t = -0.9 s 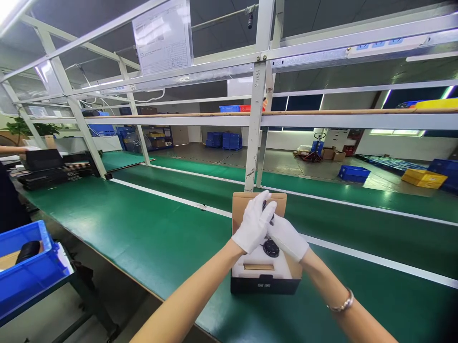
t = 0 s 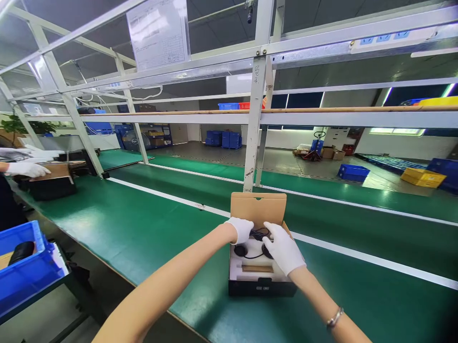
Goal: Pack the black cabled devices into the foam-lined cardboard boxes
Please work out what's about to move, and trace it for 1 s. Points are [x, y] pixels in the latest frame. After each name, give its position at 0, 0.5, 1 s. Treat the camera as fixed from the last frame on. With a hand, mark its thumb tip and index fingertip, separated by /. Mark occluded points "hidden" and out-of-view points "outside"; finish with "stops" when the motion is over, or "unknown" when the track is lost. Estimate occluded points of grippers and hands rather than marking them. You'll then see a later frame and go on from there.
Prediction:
black cabled device: [255, 243] [246, 249] [243, 239]
left hand: [252, 237]/[249, 232] [248, 239]/[247, 235] [242, 256]/[245, 243]
right hand: [266, 237]/[263, 224] [244, 239]/[248, 233] [243, 240]/[244, 235]

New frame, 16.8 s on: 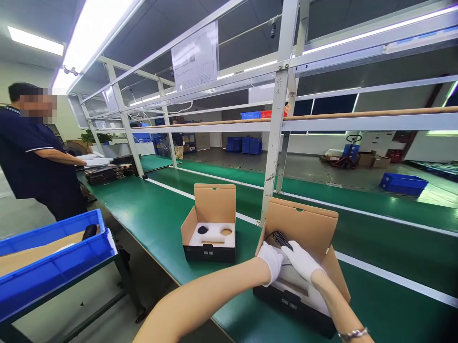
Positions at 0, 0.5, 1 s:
black cabled device: [279, 242] [281, 240] [266, 237]
right hand: [283, 247]/[284, 247] [281, 233]/[275, 241] [277, 249]/[274, 251]

